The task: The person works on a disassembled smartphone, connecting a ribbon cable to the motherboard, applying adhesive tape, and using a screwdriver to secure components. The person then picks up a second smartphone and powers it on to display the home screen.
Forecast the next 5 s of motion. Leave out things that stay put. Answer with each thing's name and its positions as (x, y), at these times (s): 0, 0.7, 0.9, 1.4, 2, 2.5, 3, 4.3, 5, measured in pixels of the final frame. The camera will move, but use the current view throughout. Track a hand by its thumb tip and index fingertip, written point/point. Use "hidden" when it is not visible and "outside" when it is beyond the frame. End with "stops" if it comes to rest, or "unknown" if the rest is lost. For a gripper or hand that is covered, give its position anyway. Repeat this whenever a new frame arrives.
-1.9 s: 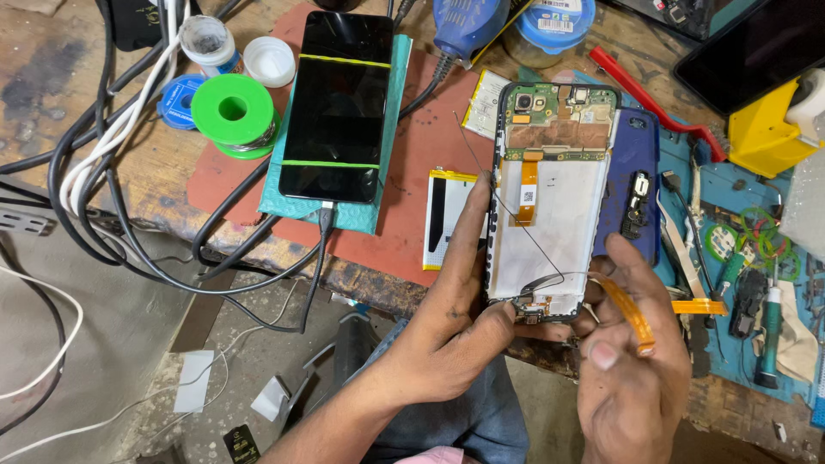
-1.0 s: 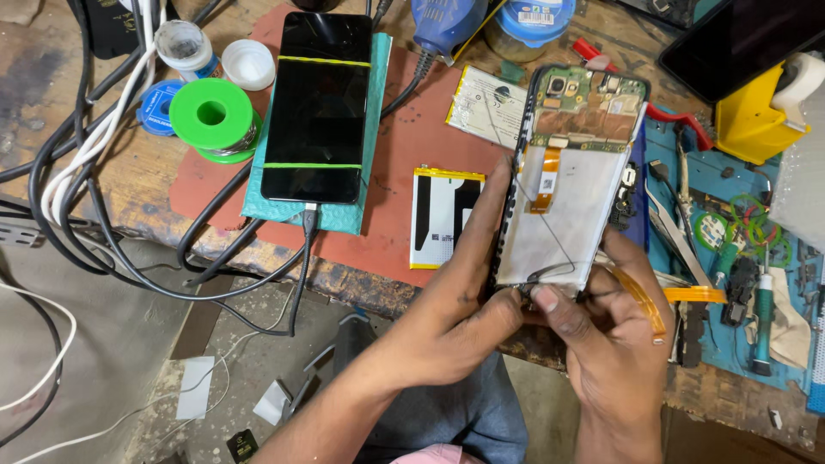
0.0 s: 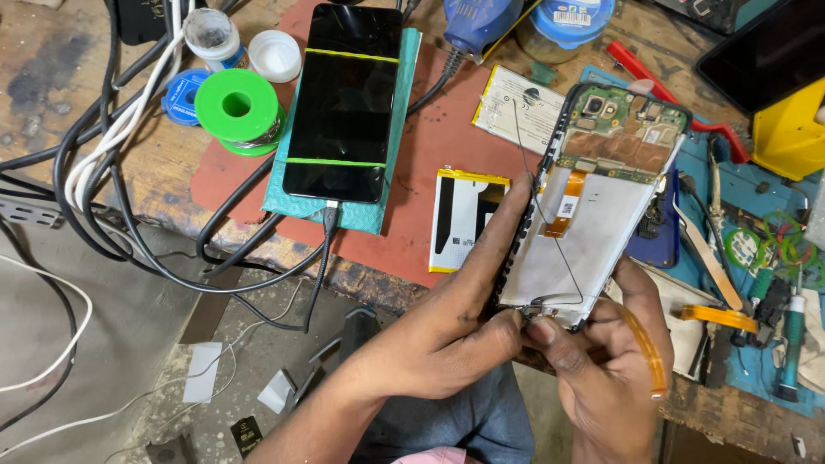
disassembled smartphone with exposed motherboard: (592, 206) (598, 224) (602, 225) (603, 225) (596, 224) (601, 230) (600, 228) (578, 219) (562, 204)
thin black antenna wire: (545, 222) (549, 247) (548, 241) (549, 245) (553, 239) (596, 250) (589, 259) (587, 288) (650, 291)
left hand: (502, 329)/(513, 196) (509, 342)/(528, 203) (515, 346)/(521, 216) (515, 355)/(523, 220) (523, 362)/(529, 218) (567, 386)/(545, 222) (568, 372)/(556, 236) (542, 331)/(524, 215) (539, 323)/(562, 217)
right hand: (549, 326)/(608, 247) (545, 332)/(603, 263) (551, 338)/(608, 267) (552, 342)/(611, 266) (558, 340)/(602, 260) (600, 342)/(603, 254) (596, 344)/(588, 254) (615, 322)/(634, 311) (596, 327)/(619, 329)

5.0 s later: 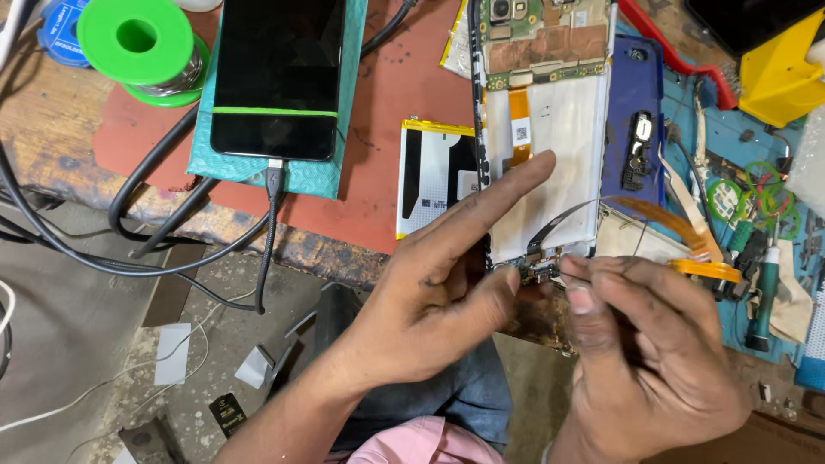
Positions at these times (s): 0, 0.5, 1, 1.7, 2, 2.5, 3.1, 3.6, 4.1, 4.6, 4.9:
disassembled smartphone with exposed motherboard: (541, 135) (562, 124) (566, 120) (567, 124) (569, 123) (574, 126) (573, 125) (567, 129) (570, 131) stops
thin black antenna wire: (639, 241) hidden hidden hidden hidden (629, 225) (634, 234) (627, 241) stops
left hand: (511, 284)/(541, 153) (501, 296)/(542, 170) (504, 286)/(541, 179) (505, 279)/(550, 172) (500, 276)/(539, 182) (497, 282)/(541, 190) (499, 277)/(544, 178) (494, 290)/(537, 190) (508, 285)/(539, 192) (500, 289)/(542, 196) (499, 287)/(545, 191)
right hand: (576, 284)/(602, 286) (562, 282)/(601, 270) (562, 276)/(601, 263) (557, 277)/(590, 264) (557, 282)/(590, 265) (553, 275)/(591, 259) (548, 285)/(590, 265) (548, 286)/(593, 280) (552, 283)/(619, 283) (559, 278)/(623, 277) (555, 283)/(625, 281)

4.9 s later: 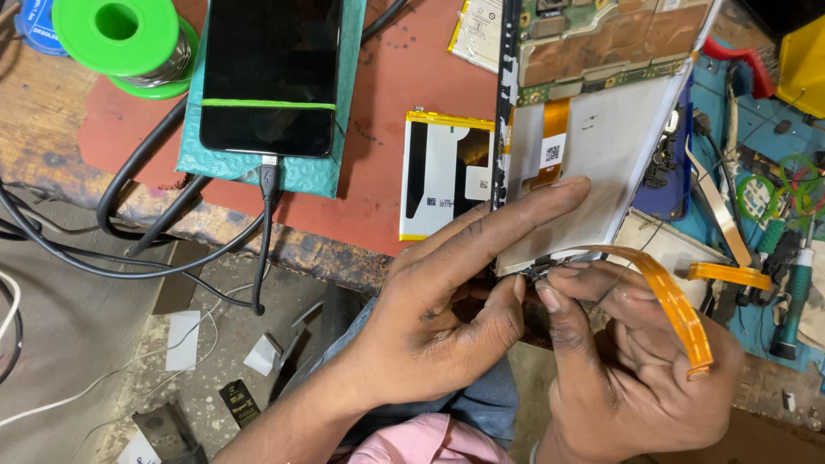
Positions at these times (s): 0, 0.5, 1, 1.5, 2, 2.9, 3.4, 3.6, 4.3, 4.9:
disassembled smartphone with exposed motherboard: (589, 130) (585, 126) (603, 126) (601, 122) (583, 121) (592, 124) (589, 128) (588, 129) (597, 132) (608, 134)
thin black antenna wire: (646, 246) (634, 244) (638, 247) (637, 242) (645, 235) (634, 232) (637, 232) (637, 229) (641, 230) (658, 237)
left hand: (500, 297)/(553, 195) (495, 288)/(541, 187) (505, 291)/(557, 191) (497, 285)/(551, 186) (510, 299)/(549, 172) (511, 303)/(553, 181) (509, 303)/(552, 184) (505, 304)/(547, 188) (493, 296)/(549, 190) (496, 298)/(554, 194)
right hand: (562, 290)/(638, 291) (546, 287)/(606, 262) (559, 286)/(614, 257) (545, 290)/(567, 262) (552, 300)/(584, 267) (551, 310)/(577, 286) (559, 300)/(684, 275) (557, 303)/(684, 278) (550, 311)/(679, 270) (555, 290)/(692, 270)

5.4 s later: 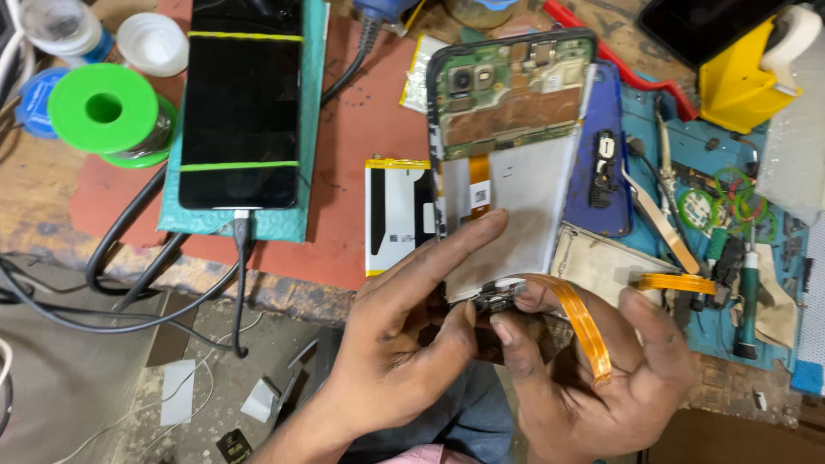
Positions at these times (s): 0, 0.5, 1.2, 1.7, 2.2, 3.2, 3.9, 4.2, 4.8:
disassembled smartphone with exposed motherboard: (509, 171) (517, 184) (512, 182) (517, 183) (479, 191) (497, 191) (484, 200) (487, 201) (495, 208)
left hand: (457, 321)/(487, 219) (466, 322)/(495, 233) (470, 323)/(492, 233) (474, 332)/(496, 234) (465, 323)/(417, 178) (484, 316)/(423, 172) (472, 323)/(381, 169) (468, 327)/(382, 168) (470, 333)/(398, 174)
right hand: (512, 325)/(642, 295) (515, 331)/(546, 310) (515, 319)/(536, 305) (521, 320)/(546, 308) (674, 310)/(694, 300) outside (649, 301)/(676, 295) (666, 311)/(681, 313) (657, 256)/(715, 235)

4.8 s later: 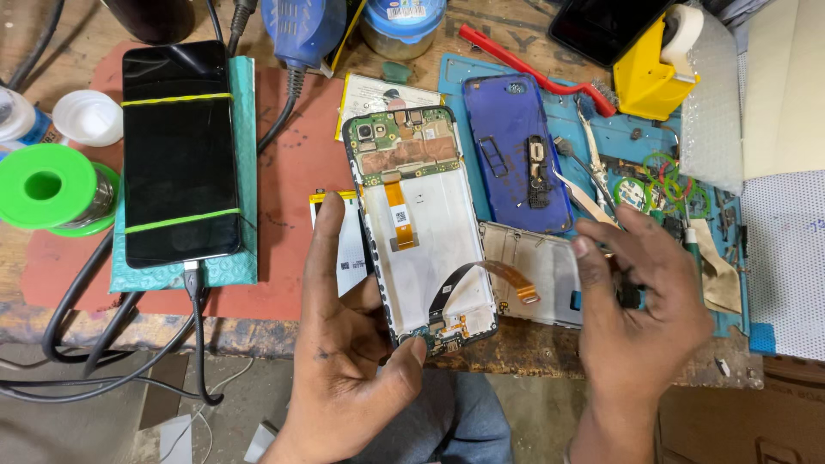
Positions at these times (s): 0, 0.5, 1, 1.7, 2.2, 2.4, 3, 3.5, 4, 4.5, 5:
disassembled smartphone with exposed motherboard: (420, 226) (417, 231) (413, 232) (420, 228) (409, 219) (398, 213) (394, 215) (392, 217) (391, 208) stops
black plastic speaker module: (671, 249) (671, 249) (671, 249) (671, 249) (671, 249) (671, 249) (666, 250) (629, 327) (546, 319) (546, 360) (491, 370)
left hand: (414, 348)/(325, 208) (412, 350)/(323, 213) (411, 351)/(321, 216) (407, 348)/(328, 207) (408, 344)/(319, 214) (407, 340)/(316, 214) (407, 340)/(316, 214) (407, 348)/(338, 222) (407, 339)/(351, 210) (406, 291)/(376, 197) (403, 288)/(370, 196)
right hand: (585, 245)/(629, 219) (697, 268)/(726, 264) (661, 293)/(701, 284) (634, 331)/(660, 326) (751, 341)/(757, 339) (742, 302)/(765, 291) (671, 288)/(713, 254) (659, 332)/(668, 311) (528, 356)/(576, 286) (514, 403)/(557, 323) (473, 424)/(508, 357)

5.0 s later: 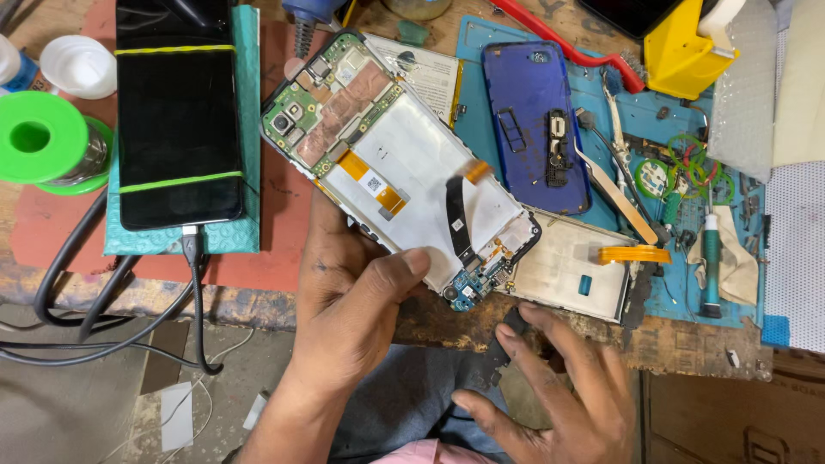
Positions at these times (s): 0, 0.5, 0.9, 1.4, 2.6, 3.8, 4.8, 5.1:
disassembled smartphone with exposed motherboard: (401, 170) (400, 169) (405, 170) (404, 175) (396, 178) (428, 179) (483, 182) (470, 176)
black plastic speaker module: (494, 351) (509, 359) (513, 291) (496, 277) (505, 279) (509, 286) (527, 308) (520, 308)
left hand: (412, 260)/(381, 160) (425, 272)/(383, 158) (462, 313)/(393, 162) (424, 299)/(392, 168) (428, 291)/(389, 172) (464, 335)/(413, 171) (473, 354)/(483, 285) (464, 348)/(480, 264)
right hand: (472, 402)/(512, 338) (483, 400)/(530, 331) (477, 351)/(545, 279) (451, 336)/(524, 259) (466, 339)/(533, 279) (520, 305)/(557, 247) (533, 317)/(535, 273) (560, 316)/(546, 277)

